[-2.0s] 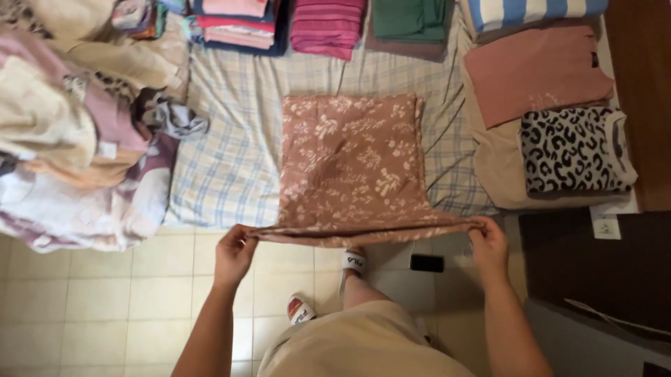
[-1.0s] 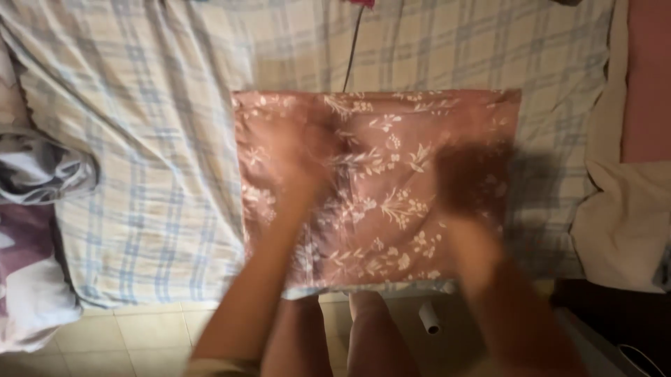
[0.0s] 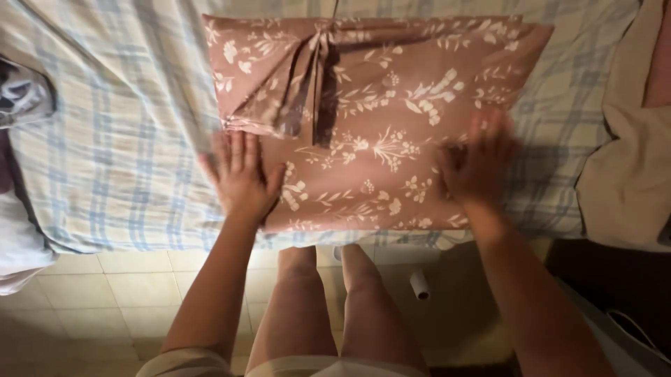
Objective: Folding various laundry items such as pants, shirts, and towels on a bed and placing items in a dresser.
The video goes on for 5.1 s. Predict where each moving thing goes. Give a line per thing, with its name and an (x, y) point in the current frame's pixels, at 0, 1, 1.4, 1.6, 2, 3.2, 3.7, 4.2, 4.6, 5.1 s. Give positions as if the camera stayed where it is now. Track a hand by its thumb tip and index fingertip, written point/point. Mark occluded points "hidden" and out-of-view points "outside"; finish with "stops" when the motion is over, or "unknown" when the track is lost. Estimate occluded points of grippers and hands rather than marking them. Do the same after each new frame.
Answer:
dusty pink floral cloth: (372, 126) (395, 126) (375, 124) (375, 127) (386, 129) (224, 141) (220, 137) hidden outside outside
left hand: (287, 164)/(253, 130) (275, 43)/outside (189, 19)/outside (337, 99)/(316, 47) (422, 73)/(391, 19) (293, 226)/(290, 231) (237, 209)/(234, 199) (274, 123)/(228, 61) (286, 118)/(245, 59) (202, 90)/(157, 47)
right hand: (441, 151)/(477, 117) (479, 133)/(480, 114) (474, 131)/(480, 115) (477, 137)/(479, 117) (493, 162)/(490, 132) (227, 87)/(215, 2) (268, 52)/(279, 33) unknown

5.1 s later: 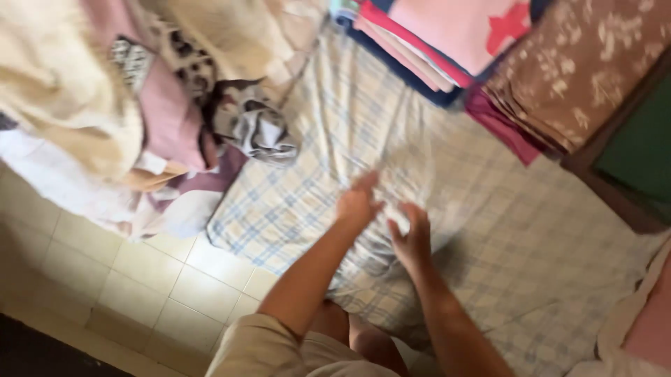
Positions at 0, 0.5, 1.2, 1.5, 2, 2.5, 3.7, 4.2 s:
small grey underwear: (257, 126) (286, 150) (188, 274) (11, 297) outside outside outside outside
left hand: (382, 205)/(371, 169) (288, 174)/(294, 169) outside outside unknown
right hand: (391, 217)/(403, 202) (344, 264)/(358, 233) (160, 312)/(158, 291) outside outside outside outside unknown

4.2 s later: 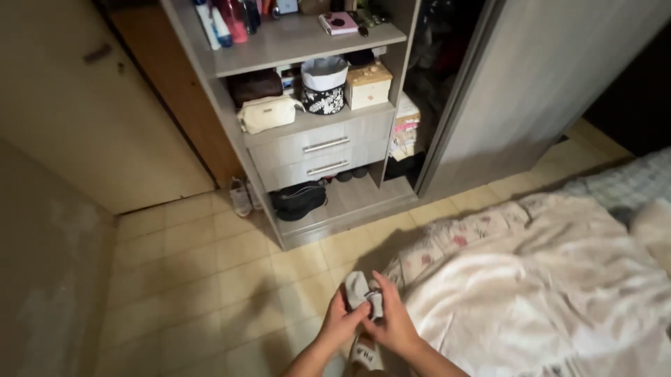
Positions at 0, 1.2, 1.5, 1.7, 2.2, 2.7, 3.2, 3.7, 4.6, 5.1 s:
small grey underwear: (363, 294) (364, 136) (329, 130) (330, 155) (325, 143) hidden hidden hidden hidden hidden
grey dresser drawer: (325, 142) (326, 139) (334, 149) (336, 145) (331, 139) (326, 104) (345, 111) hidden hidden hidden
left hand: (370, 311)/(363, 289) (330, 176)/(322, 165) (344, 194)/(335, 186) (345, 191)/(341, 183) (342, 177)/(337, 180) (327, 138)/(325, 140) (386, 211)/(395, 207) outside outside outside
right hand: (364, 317)/(376, 273) (364, 139)/(368, 134) (333, 138)/(349, 122) (313, 168)/(321, 154) (307, 162)/(314, 144) (353, 170)/(359, 162) (398, 206)/(414, 198) outside outside unknown

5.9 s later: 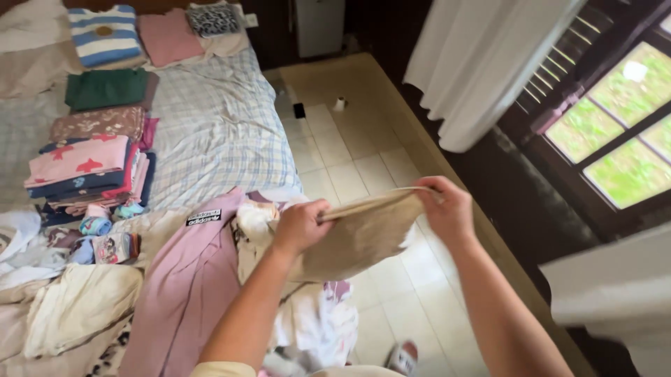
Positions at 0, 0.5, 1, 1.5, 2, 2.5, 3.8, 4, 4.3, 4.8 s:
cream hand towel: (354, 236) (419, 135) (372, 85) outside outside outside (230, 124) (228, 121) stops
left hand: (332, 221)/(329, 212) (270, 146)/(269, 133) (232, 92)/(230, 92) outside outside (166, 36)/(163, 38) (262, 149)/(261, 151) (261, 149)/(259, 150) (260, 146)/(258, 147) (242, 144)/(241, 144)
right hand: (417, 189)/(416, 184) (505, 91)/(503, 86) (471, 16)/(474, 14) outside (278, 6)/(275, 6) outside (211, 122)/(207, 124) (210, 115)/(210, 119) (206, 115)/(199, 117) (260, 110)/(256, 113)

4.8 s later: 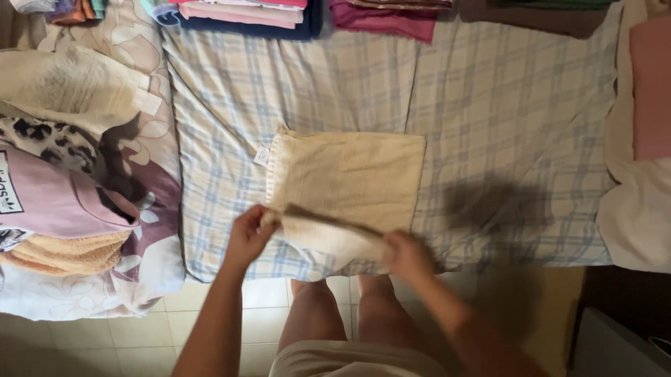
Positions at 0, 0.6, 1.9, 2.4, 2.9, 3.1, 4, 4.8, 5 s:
cream hand towel: (344, 194) (349, 162) (344, 182) stops
white towel with logos: hidden hidden outside outside outside (71, 277) (299, 203) (349, 199) (349, 191)
left hand: (276, 221)/(277, 217) (292, 169)/(266, 165) (247, 225)/(219, 215) outside (42, 371)/(24, 357) outside (110, 247)/(92, 238) (291, 186)/(271, 166) (285, 159)/(280, 145)
right hand: (386, 251)/(386, 239) (401, 162)/(411, 154) (361, 204)/(377, 177) (194, 235)/(189, 212) (2, 257)/(21, 228) (9, 290)/(5, 261) (427, 130)/(425, 109) (400, 192)/(418, 176) (407, 169)/(413, 162)

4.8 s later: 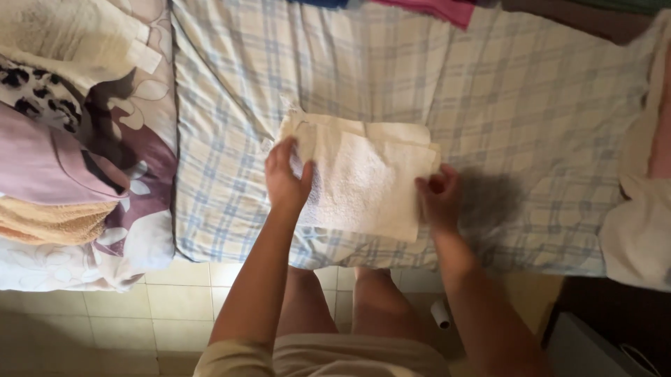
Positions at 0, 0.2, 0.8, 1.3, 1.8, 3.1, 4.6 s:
white towel with logos: (362, 183) (361, 174) (357, 163) (367, 171) stops
off-white towel with tag: (68, 37) (68, 37) (68, 37) (68, 37) (68, 37) (22, 12) outside
pink sweatshirt with patch: (52, 162) (52, 162) (52, 162) (52, 162) (52, 162) outside hidden
left hand: (310, 163)/(292, 139) (305, 134)/(301, 118) (309, 177)/(284, 174) (383, 176)/(372, 140) (329, 224)/(330, 164) (5, 246)/outside outside
right hand: (418, 182)/(438, 167) (428, 158)/(435, 152) (407, 167)/(422, 166) (367, 168)/(385, 144) (363, 228)/(374, 173) (86, 30)/(100, 27) unknown

